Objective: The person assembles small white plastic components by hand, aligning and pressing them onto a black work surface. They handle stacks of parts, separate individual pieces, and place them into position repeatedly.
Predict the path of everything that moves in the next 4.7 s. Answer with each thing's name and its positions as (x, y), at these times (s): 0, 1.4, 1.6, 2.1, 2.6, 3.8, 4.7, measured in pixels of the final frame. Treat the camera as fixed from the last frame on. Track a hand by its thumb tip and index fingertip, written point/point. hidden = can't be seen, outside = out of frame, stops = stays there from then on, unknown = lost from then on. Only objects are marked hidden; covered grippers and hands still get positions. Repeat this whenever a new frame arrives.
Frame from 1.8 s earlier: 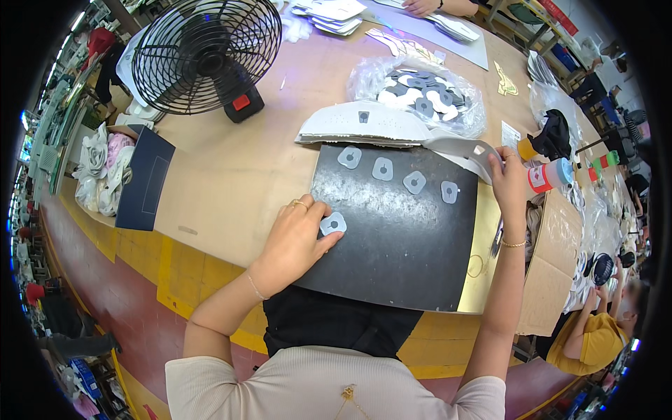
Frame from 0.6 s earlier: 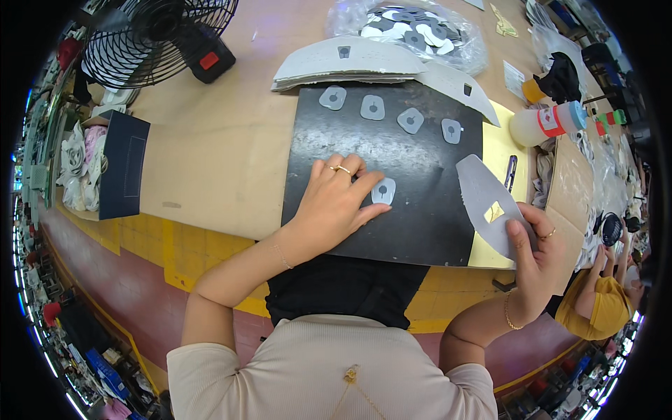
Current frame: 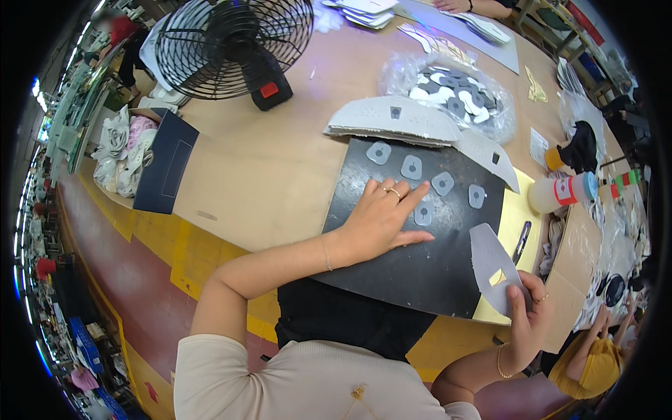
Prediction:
curved white strip with cutout: (496, 270) (501, 260) (495, 255) (513, 278) (483, 287) (413, 245) (413, 246)
black desk fan: (239, 47) (251, 55) (245, 48) (217, 45) (239, 40) stops
left hand: (424, 234)/(424, 187) (206, 27)/(215, 33) (202, 32)/(212, 38) (145, 69)/(156, 69) (402, 227)/(412, 192) (393, 247)/(391, 235) (398, 250)/(391, 233)
right hand: (512, 285)/(512, 278) (515, 277)/(517, 273) (512, 274)/(514, 271) (526, 303)/(529, 296) (501, 319)/(509, 310) (442, 257)/(445, 250) (432, 260)/(444, 250)

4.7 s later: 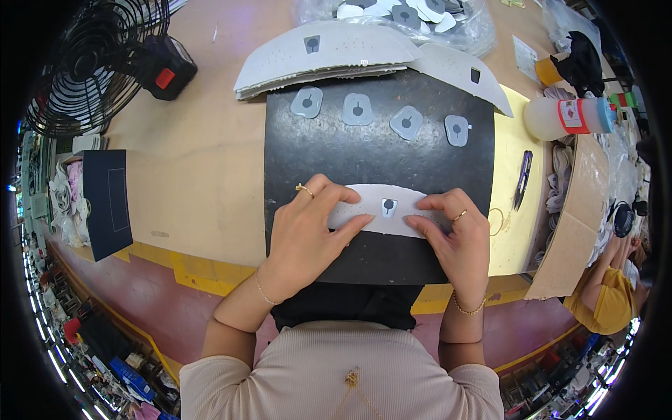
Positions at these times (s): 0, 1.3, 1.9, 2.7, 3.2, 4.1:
left hand: (365, 217)/(351, 200) (365, 216)/(350, 198) (364, 219)/(350, 201) (363, 234)/(370, 210) (353, 241)/(368, 214) (357, 243)/(374, 219)
right hand: (411, 220)/(425, 206) (412, 214)/(424, 201) (411, 215)/(420, 201) (413, 232)/(407, 209) (413, 240)/(405, 206) (414, 245)/(397, 212)

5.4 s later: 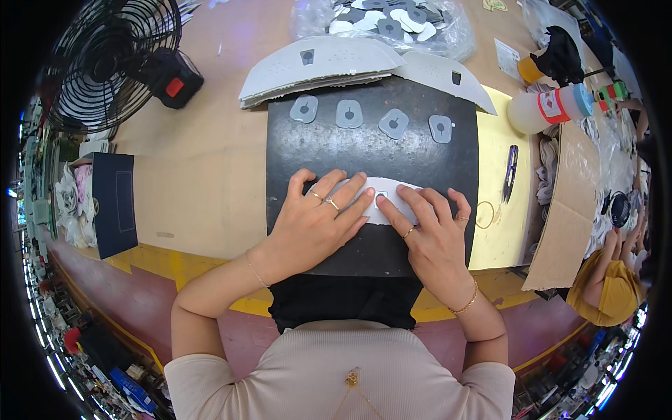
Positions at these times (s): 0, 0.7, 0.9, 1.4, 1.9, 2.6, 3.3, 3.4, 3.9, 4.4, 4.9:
small grey patch with dark logo: (381, 195) (381, 195) (381, 195) (381, 202) (308, 45) stops
curved white strip with cutout: (380, 192) (380, 197) (381, 197) (379, 204) (313, 47) stops
small grey patch with dark logo: (350, 113) (350, 113) (350, 113) (350, 113) (350, 113) (349, 148) (348, 183) (356, 191) (360, 193) (372, 208) (373, 214)
curved white strip with cutout: (448, 77) (448, 77) (448, 77) (448, 77) (448, 77) (445, 77) (525, 128) (520, 158) (476, 213) (478, 204) (467, 198)
left hand: (358, 218)/(367, 192) (358, 217)/(368, 189) (355, 218)/(371, 191) (358, 202)/(356, 188) (276, 42)/(270, 31) (343, 158)/(348, 137) (329, 199)/(338, 175) (335, 216)/(341, 192) (360, 212)/(356, 179) (365, 227)/(370, 194) (368, 224)/(366, 162)
right hand: (408, 225)/(386, 201) (409, 216)/(394, 188) (406, 222)/(395, 190) (419, 206)/(422, 176) (376, 44)/(377, 23) (462, 78)/(463, 55) (550, 133)/(546, 122) (551, 164)/(546, 151) (499, 218)/(495, 209) (499, 207)/(498, 198) (496, 206)/(492, 189)

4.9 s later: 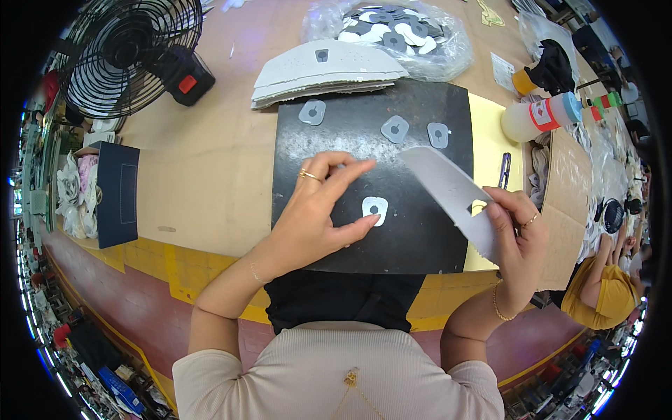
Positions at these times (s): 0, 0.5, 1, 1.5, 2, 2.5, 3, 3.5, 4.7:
curved white strip with cutout: (461, 199) (368, 287) (368, 223) (373, 221) stops
left hand: (367, 223)/(367, 163) (337, 287)/(331, 278) (350, 233)/(339, 220) (360, 232)/(345, 217) (358, 228)/(345, 213) stops
right hand: (488, 205)/(484, 189) (396, 283)/(399, 269) (407, 228)/(410, 221) (406, 229)/(412, 213) (406, 225)/(409, 209) stops

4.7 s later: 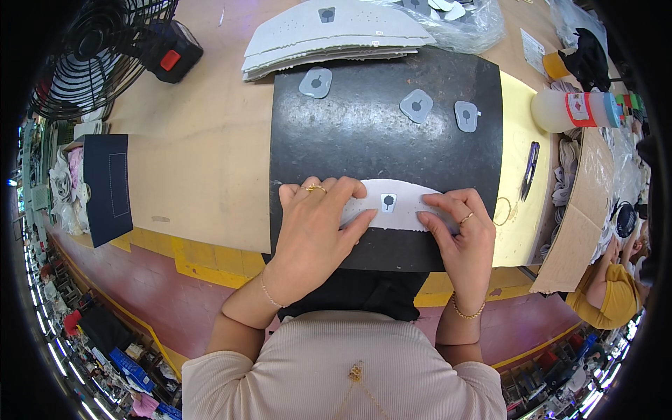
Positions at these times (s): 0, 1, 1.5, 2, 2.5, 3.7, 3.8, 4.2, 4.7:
left hand: (368, 213)/(357, 198) (366, 214)/(358, 202) (367, 208)/(358, 197) (366, 206)/(359, 195) (363, 211)/(365, 193) (357, 223)/(371, 199) (358, 222)/(371, 199) (360, 226)/(371, 200) (364, 221)/(374, 195)
right hand: (425, 214)/(430, 196) (416, 233)/(396, 214) (412, 232)/(394, 209) (412, 231)/(394, 209) (413, 231)/(394, 210) (421, 221)/(396, 199) (420, 221)/(395, 200) (438, 219)/(411, 194) (421, 216)/(408, 191)

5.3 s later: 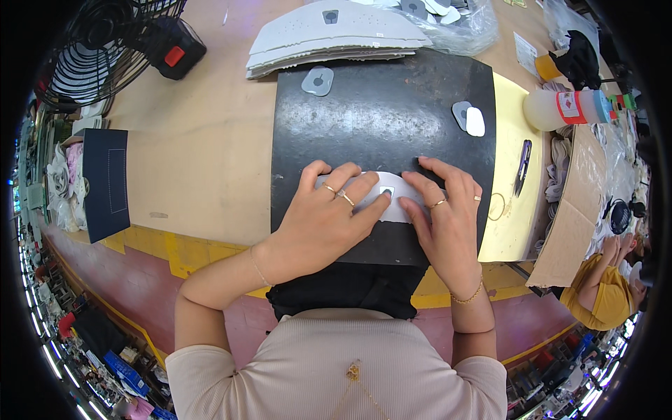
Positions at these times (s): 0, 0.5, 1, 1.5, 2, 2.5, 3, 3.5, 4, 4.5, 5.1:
small grey patch with dark logo: (387, 191) (387, 191) (387, 191) (387, 191) (387, 191) (387, 191) (387, 191) (387, 191) (387, 191) (387, 191) (389, 208)
curved white strip with cutout: (390, 195) (393, 197) (394, 197) (393, 197) (386, 197) (385, 197) (384, 197) (386, 197) (384, 197) (384, 194) (387, 209)
left hand: (365, 219)/(382, 197) (365, 219)/(382, 199) (366, 225)/(381, 196) (364, 227)/(379, 199) (349, 231)/(371, 202) (349, 231)/(364, 208) (348, 227)/(365, 205) (357, 224)/(372, 189) (358, 232)/(372, 197) (365, 205)/(365, 159) (375, 204)/(371, 185)
right hand: (407, 199)/(411, 176) (412, 188)/(418, 180) (412, 190)/(419, 188) (416, 202)/(407, 188) (414, 231)/(404, 197) (416, 235)/(395, 206) (412, 239)/(391, 212) (410, 226)/(400, 192) (411, 229)/(394, 193) (410, 211)/(418, 174) (408, 203)/(408, 189)

